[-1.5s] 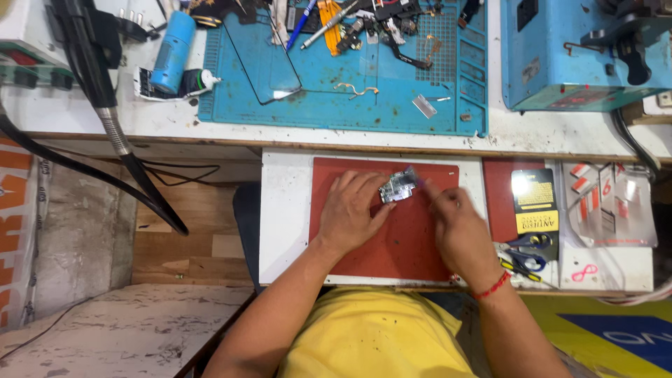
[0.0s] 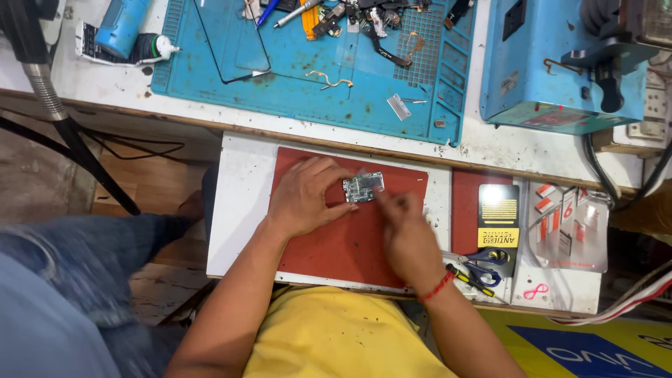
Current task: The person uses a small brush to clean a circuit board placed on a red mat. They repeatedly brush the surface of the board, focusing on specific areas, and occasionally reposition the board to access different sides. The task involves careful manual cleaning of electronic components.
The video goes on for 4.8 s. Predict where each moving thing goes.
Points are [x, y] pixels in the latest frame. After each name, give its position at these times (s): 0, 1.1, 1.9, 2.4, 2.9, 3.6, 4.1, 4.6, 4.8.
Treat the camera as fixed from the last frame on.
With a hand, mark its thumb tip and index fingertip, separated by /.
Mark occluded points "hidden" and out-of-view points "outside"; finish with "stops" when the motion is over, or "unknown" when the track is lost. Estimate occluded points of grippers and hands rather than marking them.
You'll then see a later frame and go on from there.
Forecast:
small cleaning brush: [369, 181] [364, 194] [374, 183] [370, 179] [358, 196] [359, 196] [373, 179] [357, 182] [361, 184]
right hand: [393, 224]/[377, 190] [390, 232]/[369, 201] [398, 224]/[383, 190] [395, 221]/[377, 187] [387, 233]/[366, 201] [388, 232]/[368, 203] [396, 219]/[381, 186] [384, 219]/[366, 187] [381, 220]/[369, 190]

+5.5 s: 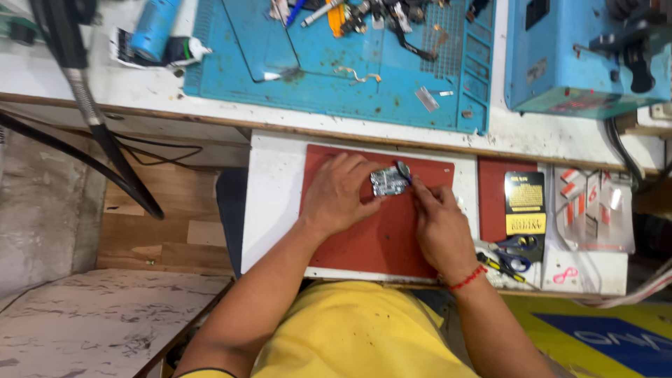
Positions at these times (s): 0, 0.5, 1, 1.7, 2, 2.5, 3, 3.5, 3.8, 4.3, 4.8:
small cleaning brush: [405, 172] [390, 177] [386, 185] [391, 184] [401, 178] [400, 175] [394, 180] [406, 178] [414, 176] [406, 178] [388, 188]
left hand: [381, 201]/[380, 169] [381, 198]/[381, 168] [380, 199]/[380, 168] [383, 203]/[383, 167] [385, 200]/[379, 169] outside/[489, 335] outside/[456, 324] [471, 304]/[471, 259] [399, 208]/[391, 168] [388, 200]/[376, 170] [384, 199]/[373, 172]
right hand: [419, 203]/[413, 179] [422, 213]/[399, 183] [420, 221]/[395, 189] [422, 217]/[399, 185] [426, 212]/[410, 181] [425, 212]/[407, 183] [419, 216]/[401, 187] [421, 222]/[406, 196] [428, 214]/[417, 187] [427, 215]/[413, 182] [422, 220]/[404, 188]

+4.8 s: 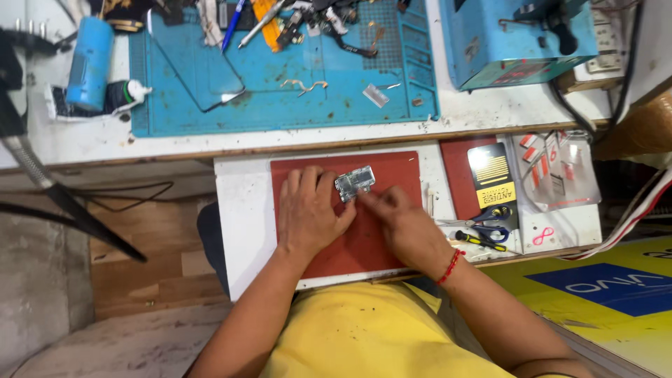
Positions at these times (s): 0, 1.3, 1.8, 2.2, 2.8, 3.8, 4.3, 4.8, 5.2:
small green circuit board: [355, 183] [352, 183] [352, 186] [351, 187] [355, 186] [345, 192] stops
small cleaning brush: [353, 190] [365, 163] [366, 181] [352, 173] [353, 193] [348, 196] [340, 200] [345, 198] [350, 181]
left hand: [350, 201]/[333, 178] [346, 203]/[333, 167] [344, 204]/[336, 166] [342, 205]/[333, 167] [346, 206]/[339, 168] [340, 214]/[329, 181] stops
right hand: [392, 214]/[368, 187] [392, 207]/[372, 181] [394, 214]/[367, 191] [391, 203]/[358, 187] [385, 226]/[365, 197] [383, 222]/[358, 197] [381, 220]/[353, 197] [379, 223]/[357, 201] [378, 214]/[359, 187]

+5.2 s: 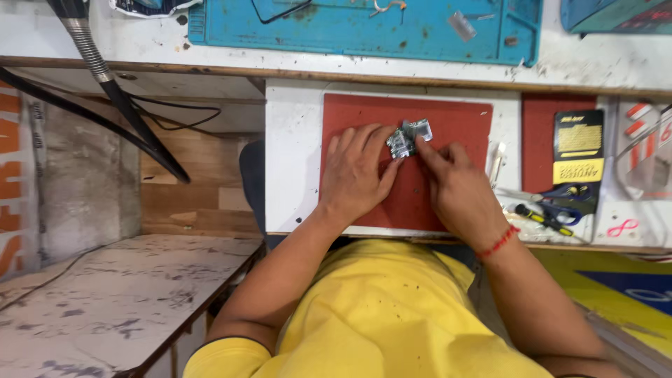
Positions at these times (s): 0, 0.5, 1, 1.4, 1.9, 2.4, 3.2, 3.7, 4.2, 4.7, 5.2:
small cleaning brush: [411, 132] [403, 147] [399, 152] [410, 147] [407, 139] [415, 133] [401, 139] [424, 126] [419, 140] [423, 141] [419, 149]
left hand: [396, 162]/[390, 129] [397, 162]/[394, 128] [396, 164]/[394, 129] [397, 164]/[392, 130] [397, 163]/[392, 130] [398, 165]/[391, 131] [398, 166]/[393, 129] [400, 166]/[393, 132] [399, 164]/[393, 133] [401, 164]/[394, 135] [405, 170]/[400, 139]
right hand: [435, 173]/[419, 140] [442, 179]/[416, 148] [440, 179]/[415, 147] [447, 175]/[426, 143] [439, 173]/[419, 140] [441, 180]/[415, 148] [439, 183]/[412, 148] [450, 177]/[428, 142] [454, 174]/[434, 139] [439, 178]/[430, 149] [447, 186]/[433, 152]

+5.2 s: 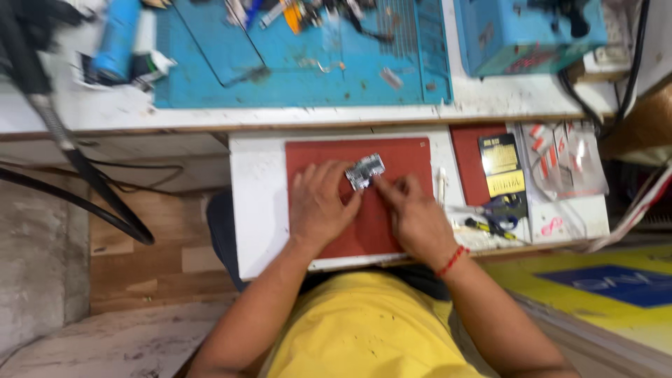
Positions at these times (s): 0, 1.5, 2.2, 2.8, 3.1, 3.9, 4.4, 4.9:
small green circuit board: [364, 172] [357, 165] [320, 177] [308, 165] stops
small cleaning brush: [368, 173] [360, 164] [332, 158] [312, 171] [310, 176] [320, 147] [320, 145] [322, 162]
left hand: [357, 193]/[348, 166] [352, 189]/[342, 160] [320, 200]/[301, 158] [309, 188]/[289, 160] stops
right hand: [397, 202]/[379, 174] [388, 190]/[371, 167] [372, 192]/[341, 171] [358, 185]/[325, 165] [356, 186]/[323, 166] [359, 177]/[328, 154] [360, 175]/[326, 155] [367, 182]/[332, 159]

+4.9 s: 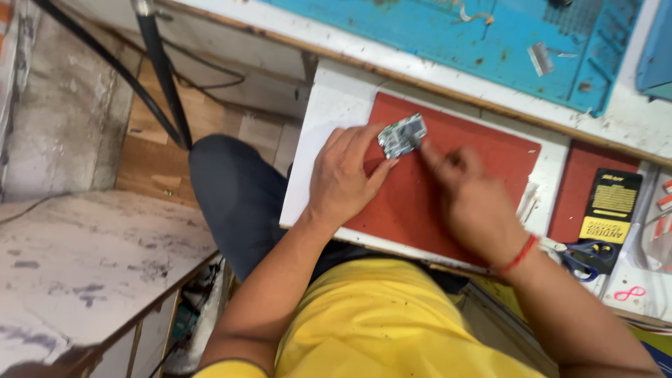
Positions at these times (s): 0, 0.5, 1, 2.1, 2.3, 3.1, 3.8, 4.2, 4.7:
small cleaning brush: [414, 139] [392, 150] [398, 135] [396, 144] [403, 138] [392, 143] [410, 139] [389, 148] [399, 141]
right hand: [455, 181]/[427, 140] [447, 179]/[413, 144] [443, 175]/[408, 140] [448, 179]/[416, 141] [446, 171]/[420, 133] [438, 173]/[410, 135] [444, 177]/[419, 142] [438, 189]/[406, 152] [433, 185]/[406, 147]

